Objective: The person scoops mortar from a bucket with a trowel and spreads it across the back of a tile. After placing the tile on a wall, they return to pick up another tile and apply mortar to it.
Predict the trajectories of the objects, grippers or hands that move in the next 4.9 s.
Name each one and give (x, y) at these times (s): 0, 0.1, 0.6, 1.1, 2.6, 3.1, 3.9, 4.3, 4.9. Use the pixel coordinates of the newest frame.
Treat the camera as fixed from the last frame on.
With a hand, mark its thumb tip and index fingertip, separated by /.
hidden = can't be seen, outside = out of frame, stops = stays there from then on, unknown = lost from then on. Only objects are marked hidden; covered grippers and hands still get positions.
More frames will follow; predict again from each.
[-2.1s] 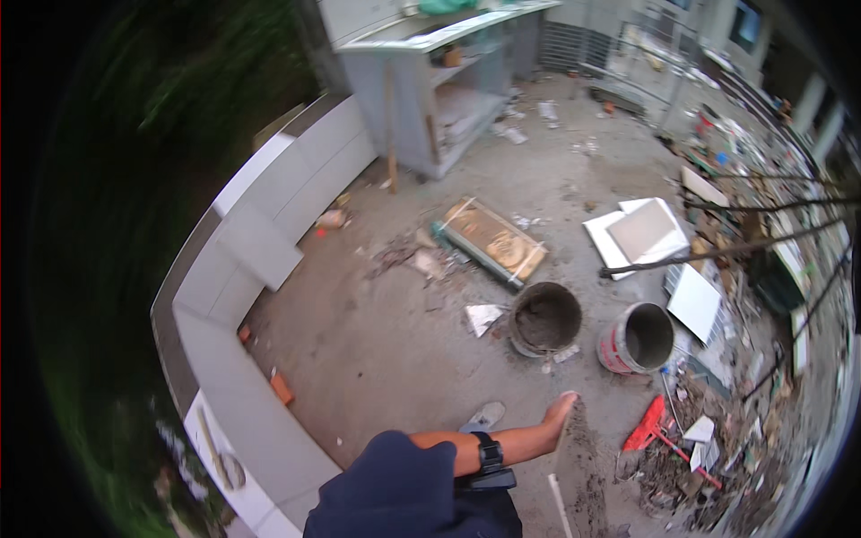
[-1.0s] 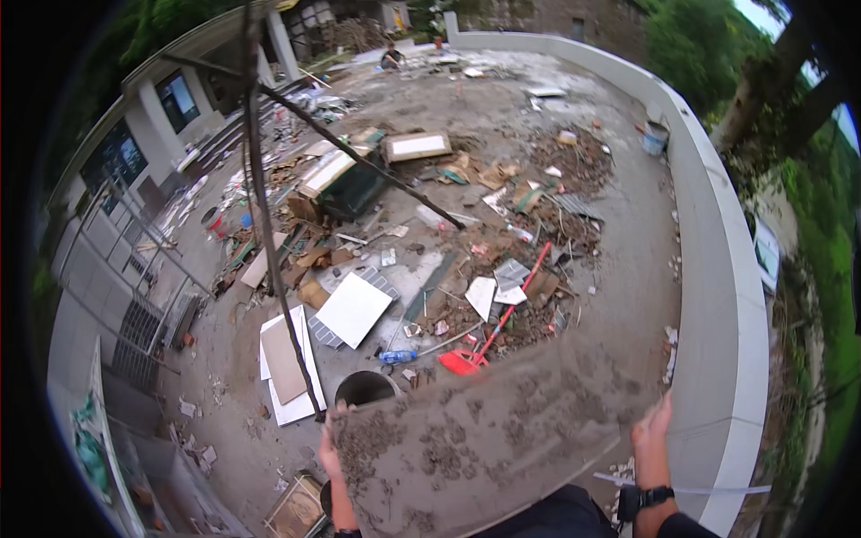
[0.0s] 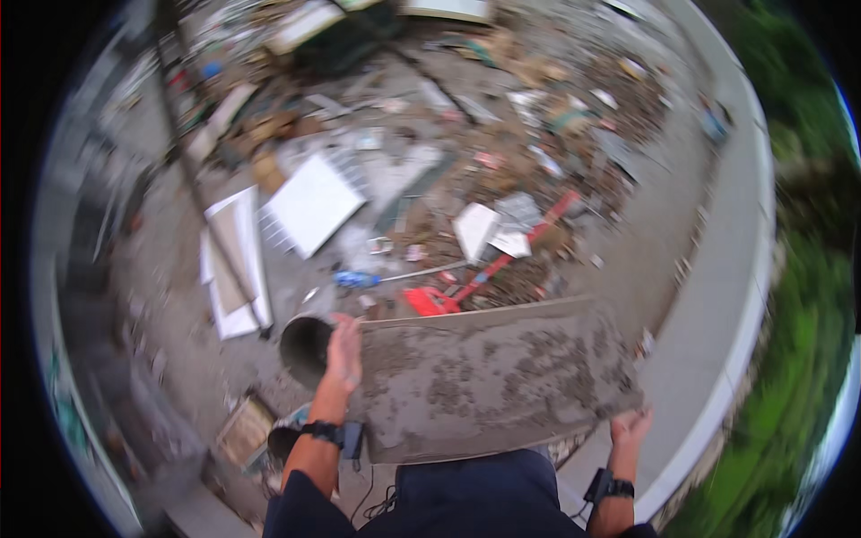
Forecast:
mortar-covered rectangular tile: (491, 381) (492, 376) (436, 367) (433, 424) (405, 465) (382, 468) (310, 490) (295, 484) (308, 462)
red-handled trowel: hidden hidden (291, 499) (291, 499) hidden hidden hidden (360, 431) (274, 350)
left hand: (341, 324)/(360, 315) (337, 333)/(360, 321) (314, 449)/(321, 426) outside outside outside outside outside outside
right hand: (649, 399)/(633, 383) (654, 387)/(639, 371) (596, 217)/(570, 218) (473, 181)/(450, 203) (354, 355)/(369, 382) (353, 347)/(373, 376) (367, 395)/(383, 396) (375, 412)/(380, 412) (441, 267)/(433, 268)

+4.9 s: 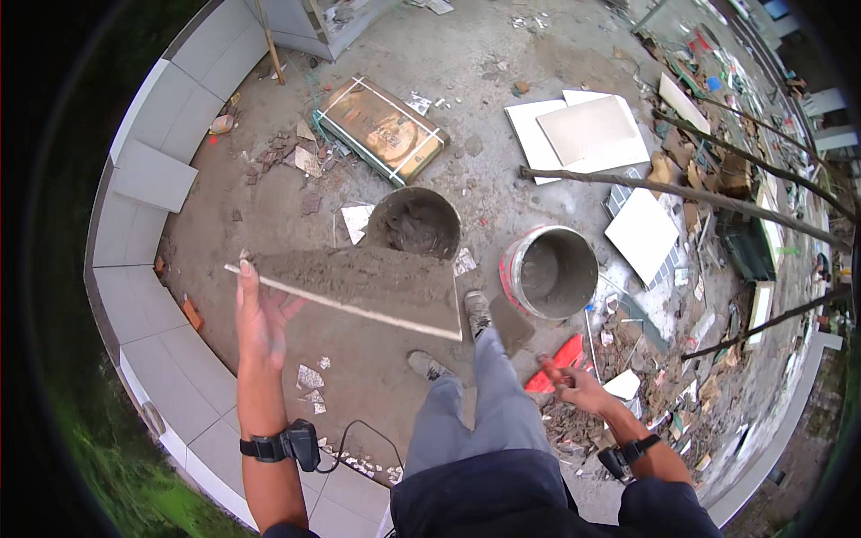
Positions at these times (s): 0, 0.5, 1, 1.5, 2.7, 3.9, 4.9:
mortar-covered rectangular tile: (370, 286) (374, 297) (367, 293) (364, 290) (368, 293) (356, 273) (357, 288)
red-handled trowel: (519, 334) (465, 203) (554, 235) (525, 305) (438, 242) (405, 258) (368, 293)
left hand: (242, 265)/(259, 253) (234, 303)/(255, 281) (237, 294)/(257, 276) (243, 290)/(264, 273) (234, 293)/(257, 276) (241, 293)/(262, 275) (238, 317)/(286, 296)
right hand: (556, 393)/(554, 380) (513, 256)/(505, 240) (626, 285)/(617, 277) (593, 333)/(586, 315) (496, 263)/(504, 263) (485, 281)/(488, 274) (477, 286)/(477, 273)

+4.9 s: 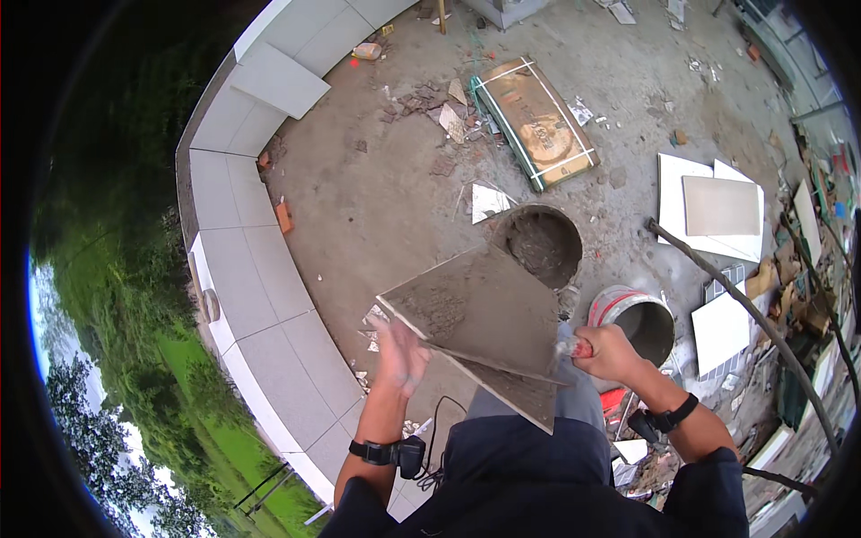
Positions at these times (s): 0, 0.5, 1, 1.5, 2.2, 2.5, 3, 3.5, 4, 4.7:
mortar-covered rectangular tile: (487, 323) (477, 323) (473, 343) (479, 336) (481, 327) (487, 325) (496, 327) (499, 348) (577, 481) (628, 480)
red-handled trowel: (511, 367) (452, 327) (497, 284) (523, 259) (556, 320) (554, 302) (582, 305) (574, 273) stops
left hand: (369, 313)/(415, 296) (410, 332)/(421, 308) (426, 352)/(421, 323) (421, 377)/(414, 344) (392, 353)/(394, 328) (387, 347)/(397, 324) (400, 326)/(410, 306) (394, 327)/(407, 303) (498, 511)/(496, 470) (642, 479)/(647, 473)
right hand: (579, 359)/(584, 347) (531, 339)/(535, 323) (552, 315)/(557, 308) (562, 284)/(566, 285) (599, 339)/(604, 337) (596, 326)/(598, 326) (571, 343)/(565, 355) (504, 368)/(495, 364) (543, 486)/(536, 482) (601, 504)/(603, 498)

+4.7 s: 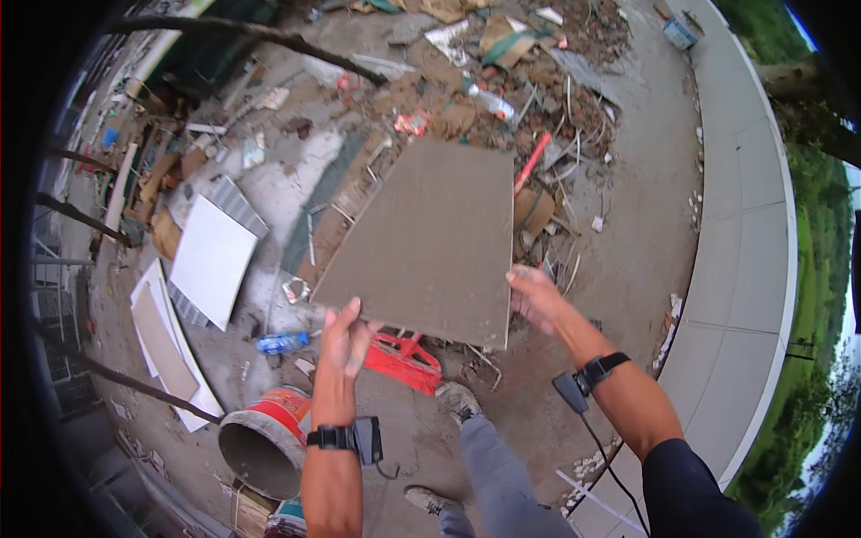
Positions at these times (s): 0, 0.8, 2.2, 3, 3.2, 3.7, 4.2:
clean beige rectangular tile: (163, 342) (163, 342) (163, 342) (163, 342) (175, 352) (166, 360) (119, 418)
left hand: (357, 302)/(354, 278) (382, 430)/(386, 425) outside outside outside outside outside
right hand: (509, 272)/(496, 273) (510, 300)/(505, 302) (255, 528)/(263, 522) (196, 369)/(204, 361) (201, 374)/(210, 365) (190, 380)/(197, 381) (106, 425)/(111, 427)

